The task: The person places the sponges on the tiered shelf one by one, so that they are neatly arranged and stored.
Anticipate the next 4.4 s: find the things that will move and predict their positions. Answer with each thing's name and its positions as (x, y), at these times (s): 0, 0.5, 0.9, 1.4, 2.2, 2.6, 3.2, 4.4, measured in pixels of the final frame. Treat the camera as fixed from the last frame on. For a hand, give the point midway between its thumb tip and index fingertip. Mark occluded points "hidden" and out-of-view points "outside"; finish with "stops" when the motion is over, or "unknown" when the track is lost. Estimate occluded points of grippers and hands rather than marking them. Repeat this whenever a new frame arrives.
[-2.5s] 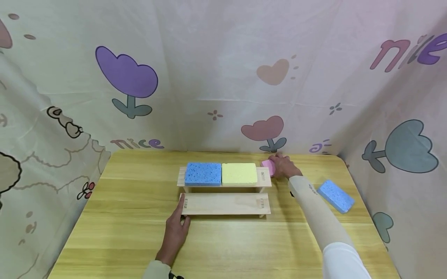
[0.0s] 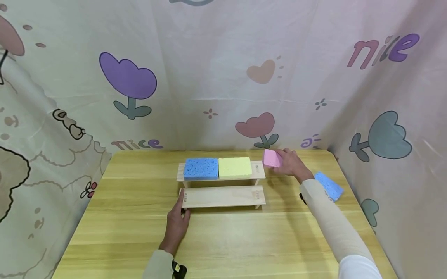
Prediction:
pink sponge: (274, 159) (277, 154) (274, 153) (267, 152) (246, 154) (234, 161) (214, 178) (199, 198)
right hand: (272, 160) (275, 155) (272, 154) (264, 153) (243, 155) (230, 163) (211, 179) (196, 200)

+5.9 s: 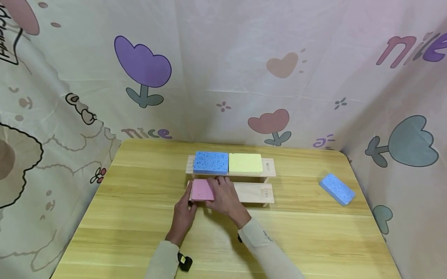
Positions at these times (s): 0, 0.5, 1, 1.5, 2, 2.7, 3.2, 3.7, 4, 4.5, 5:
right hand: (201, 192) (202, 191) (202, 192) (202, 192) (207, 193) (239, 200) (279, 196) (304, 189) (319, 188) (328, 185) (331, 187)

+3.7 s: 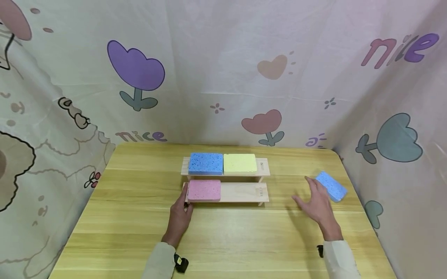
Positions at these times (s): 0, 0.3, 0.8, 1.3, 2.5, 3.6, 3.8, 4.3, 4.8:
blue sponge: (331, 186) (331, 186) (331, 186) (327, 183) (325, 182) (327, 184) (327, 184) (320, 183) (306, 185)
right hand: (297, 187) (312, 185) (321, 183) (324, 184) (324, 183) (326, 187) (326, 187) (318, 183) (302, 184)

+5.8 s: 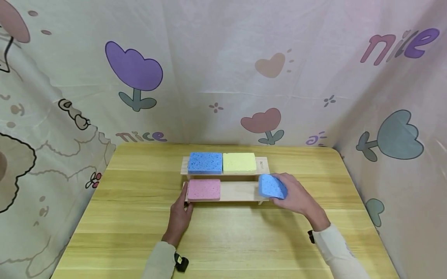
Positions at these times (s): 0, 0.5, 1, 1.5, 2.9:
blue sponge: (273, 187) (258, 190) (244, 193) (236, 190) (234, 189)
right hand: (268, 189) (251, 193) (237, 195) (229, 192) (228, 192)

